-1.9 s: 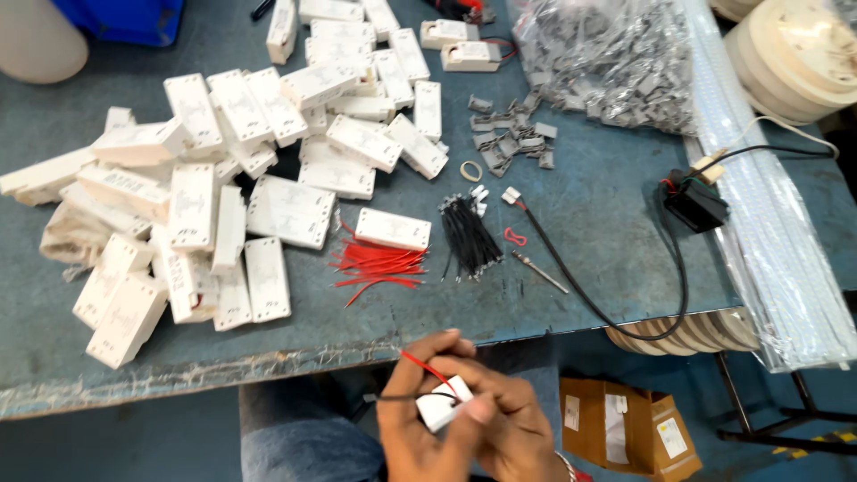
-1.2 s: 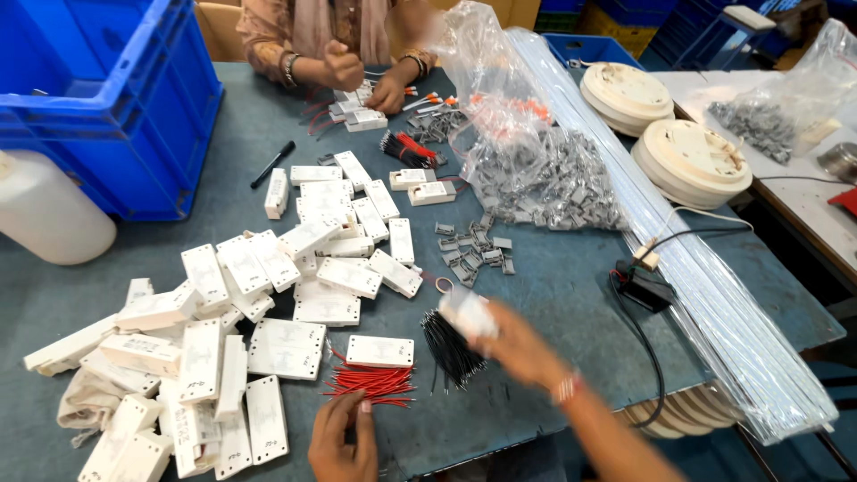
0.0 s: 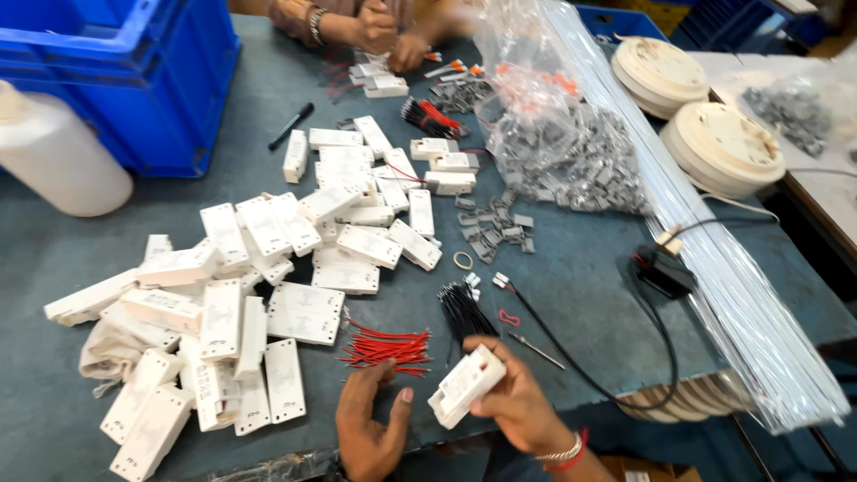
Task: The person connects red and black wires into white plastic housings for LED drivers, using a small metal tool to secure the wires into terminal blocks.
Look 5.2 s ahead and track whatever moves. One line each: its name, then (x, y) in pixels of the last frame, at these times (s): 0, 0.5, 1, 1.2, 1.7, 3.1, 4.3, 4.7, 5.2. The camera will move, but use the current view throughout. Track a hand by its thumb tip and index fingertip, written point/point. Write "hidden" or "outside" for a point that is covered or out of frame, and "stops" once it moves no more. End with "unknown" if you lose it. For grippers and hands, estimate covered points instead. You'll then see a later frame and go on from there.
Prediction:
white LED driver housing: (467, 386) (452, 407) (447, 412) stops
thin metal tool: (537, 351) (537, 351) (530, 342) (517, 350) (493, 363) (463, 383) (448, 396) stops
short red wire: hidden hidden hidden hidden (383, 356) (406, 410) (422, 410) stops
short black wire: hidden hidden hidden hidden (480, 359) (424, 402) (426, 408) (425, 409) hidden
left hand: (407, 393)/(391, 364) (447, 429)/(434, 389) (403, 377)/(394, 357) (399, 361)/(395, 358) (388, 360)/(389, 356) (408, 414)/(407, 413) (425, 413)/(419, 411) (421, 414)/(415, 411) (425, 408)/(415, 404)
right hand: (473, 406)/(471, 345) (467, 421)/(474, 383) (531, 349)/(535, 346) (516, 358)/(515, 349) (481, 368)/(488, 374) (449, 391)/(451, 387) (444, 402)/(441, 398) stops

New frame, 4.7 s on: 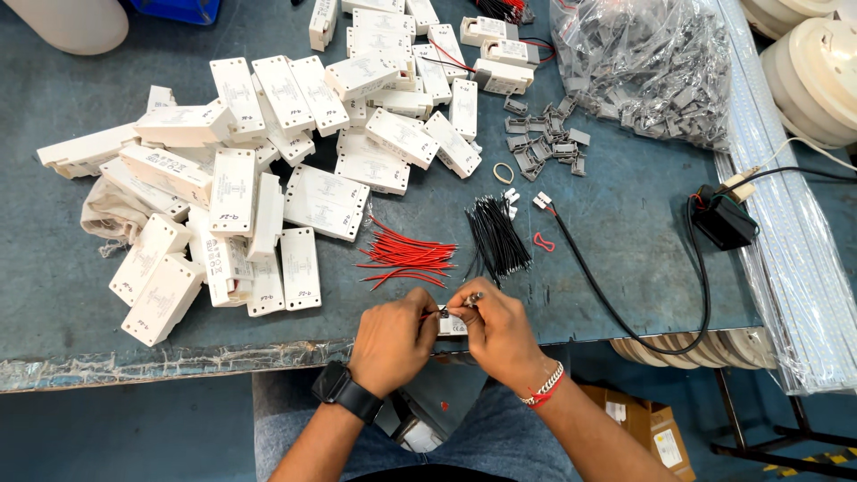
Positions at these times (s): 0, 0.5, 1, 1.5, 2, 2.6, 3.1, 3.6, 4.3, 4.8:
thin metal tool: (470, 300) (471, 298) (490, 287) (486, 288) (487, 289) (468, 296) (536, 267) (550, 259) stops
small grey plastic cover: hidden hidden hidden hidden hidden hidden hidden (553, 158) (511, 293) (427, 328)
left hand: (434, 315)/(427, 312) (439, 310)/(428, 305) (412, 285)/(408, 285) (422, 311)/(420, 309) (425, 314)/(423, 312) (429, 315)/(423, 315) (428, 306)/(425, 305) (426, 312)/(420, 303) (420, 319)/(417, 314) (407, 325)/(408, 326)
right hand: (462, 307)/(458, 302) (460, 303)/(461, 302) (468, 294)/(469, 296) (465, 293)/(467, 295) (465, 294)/(466, 297) (457, 306)/(458, 302) (520, 270)/(525, 251) (540, 173)/(551, 153) (511, 310)/(493, 274) (433, 343)/(414, 310)

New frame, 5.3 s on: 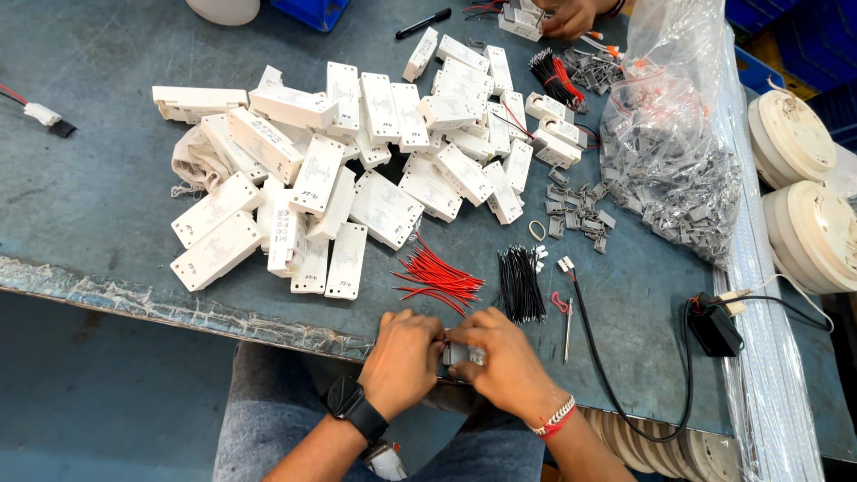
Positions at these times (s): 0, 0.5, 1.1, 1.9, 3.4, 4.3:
white LED driver housing: (469, 355) (470, 356) (480, 360) (526, 448) (553, 243) (618, 162)
white LED driver housing: (463, 174) (463, 174) (463, 174) (463, 174) (463, 174) (512, 297)
short red wire: hidden hidden (436, 352) (513, 423) hidden hidden
small grey plastic cover: (457, 353) (454, 350) (469, 359) (547, 457) hidden hidden
left hand: (438, 345)/(437, 345) (437, 347)/(435, 347) (457, 356)/(450, 339) (578, 458)/(538, 374) (432, 292)/(431, 282) (436, 308)/(433, 293)
right hand: (455, 374)/(449, 338) (447, 372)/(453, 331) (459, 380)/(471, 341) (550, 473)/(514, 421) (555, 249)/(560, 226) (501, 311)/(516, 278)

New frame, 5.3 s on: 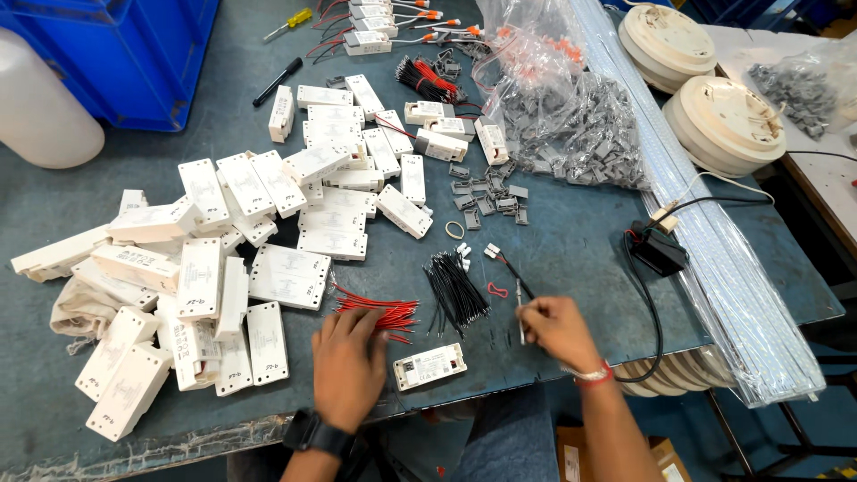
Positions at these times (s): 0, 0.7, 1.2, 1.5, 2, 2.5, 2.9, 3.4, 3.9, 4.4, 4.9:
white LED driver housing: (430, 366) (430, 366) (430, 366) (431, 370) (424, 371) (422, 375) stops
thin metal tool: (520, 312) (472, 318) (485, 356) (463, 342) (442, 348) (435, 351) (431, 355) (425, 360) (432, 354) (425, 352) (423, 356)
short red wire: hidden (390, 343) (395, 341) (397, 368) (401, 370) (401, 366) (401, 366) (400, 368) (399, 370) (399, 372) hidden
short black wire: hidden (459, 314) (425, 345) (402, 366) (405, 368) (406, 369) (406, 370) hidden hidden hidden hidden
left hand: (382, 336)/(379, 313) (377, 329)/(379, 329) (383, 345)/(386, 342) (388, 373)/(391, 366) (390, 377)/(394, 365) (392, 377)/(393, 369) (393, 378)/(395, 371) (395, 377)/(399, 374) (397, 368)/(397, 362) (386, 378)/(397, 348) (388, 376)/(393, 365)
right hand: (521, 314)/(521, 320) (457, 327)/(467, 334) (488, 343)/(464, 364) (461, 341)/(455, 339) (443, 351)/(444, 318) (436, 356)/(427, 323) (432, 362)/(419, 329) (431, 361)/(413, 335) (431, 357)/(423, 317) (428, 359)/(412, 319) (429, 363)/(408, 322)

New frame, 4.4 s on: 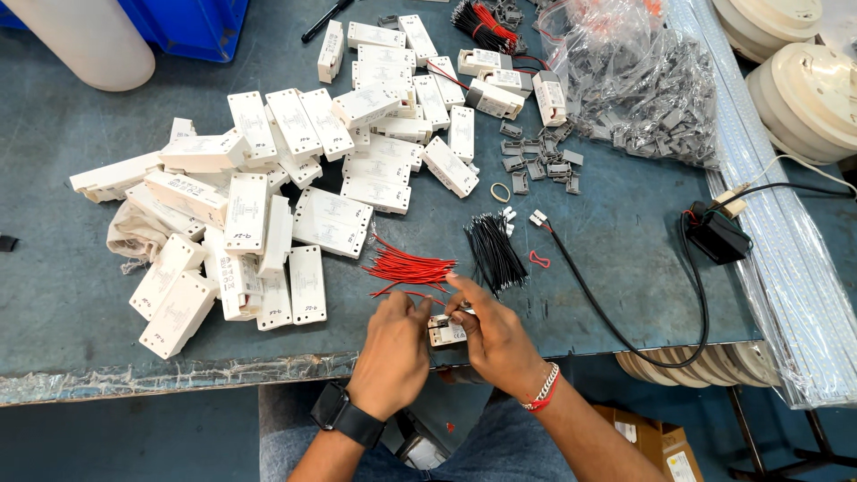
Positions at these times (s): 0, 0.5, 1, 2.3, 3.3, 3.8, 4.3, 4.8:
white LED driver housing: (447, 331) (449, 331) (448, 334) (460, 326) (445, 335) (449, 339) (451, 408) (470, 457)
thin metal tool: (463, 308) (460, 312) (444, 318) (575, 310) stops
short red wire: (431, 325) hidden hidden (428, 325) hidden hidden (480, 422) (496, 459)
small grey plastic cover: hidden hidden hidden (550, 195) (435, 334) (440, 336) (477, 401) (489, 452)
left hand: (418, 330)/(431, 301) (420, 328)/(425, 318) (425, 326)/(429, 313) (419, 326)/(418, 312) (417, 329)/(416, 291) (415, 321)/(405, 293) (503, 440)/(465, 341) (518, 449)/(496, 375)
right hand: (463, 316)/(452, 273) (463, 320)/(448, 276) (466, 323)/(442, 291) (542, 210)/(549, 184) (440, 350)/(426, 319) (444, 353)/(434, 318) (473, 439)/(477, 376) (496, 479)/(502, 421)

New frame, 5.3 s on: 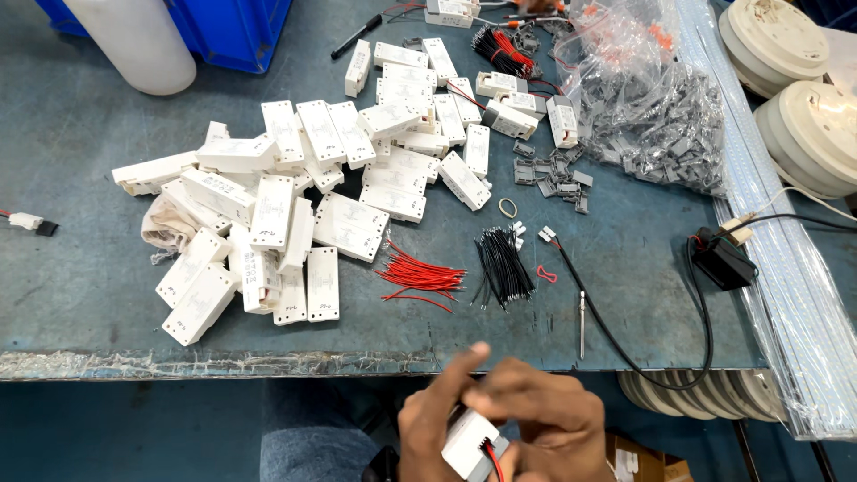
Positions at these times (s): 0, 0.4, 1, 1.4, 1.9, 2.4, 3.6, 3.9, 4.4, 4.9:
white LED driver housing: (473, 446) (480, 449) (483, 435) (439, 365) (538, 137) (546, 96) stops
white LED driver housing: (463, 179) (463, 179) (463, 179) (463, 179) (463, 179) (454, 183) (511, 334) (534, 335) stops
thin metal tool: (583, 324) (583, 324) (583, 324) (583, 324) (583, 324) (583, 324) (583, 324) (583, 324) (583, 324) (587, 306)
short red wire: (494, 461) (487, 461) (504, 429) (410, 314) hidden hidden hidden hidden hidden hidden
short red wire: (419, 300) (419, 300) (419, 300) (419, 300) (419, 300) (419, 300) (419, 300) (436, 309) (440, 307) (456, 312)
short black wire: hidden hidden hidden hidden hidden hidden hidden (492, 282) (444, 343) (458, 322)
left hand: (514, 431)/(479, 357) (502, 430)/(469, 340) (542, 462)/(504, 368) (455, 354)/(449, 318) (433, 317)/(421, 288) (428, 316)/(417, 291) (455, 345)/(450, 318) (424, 309)/(422, 302) (439, 319)/(450, 310) (449, 321)/(446, 325)
right hand: (506, 473)/(483, 410) (507, 479)/(477, 417) (518, 449)/(479, 405) (461, 411)/(463, 344) (531, 170)/(542, 162) (462, 195)/(474, 171) (503, 334)/(502, 333) (488, 291)/(498, 294) (452, 353)/(454, 359) (562, 315)/(570, 319)

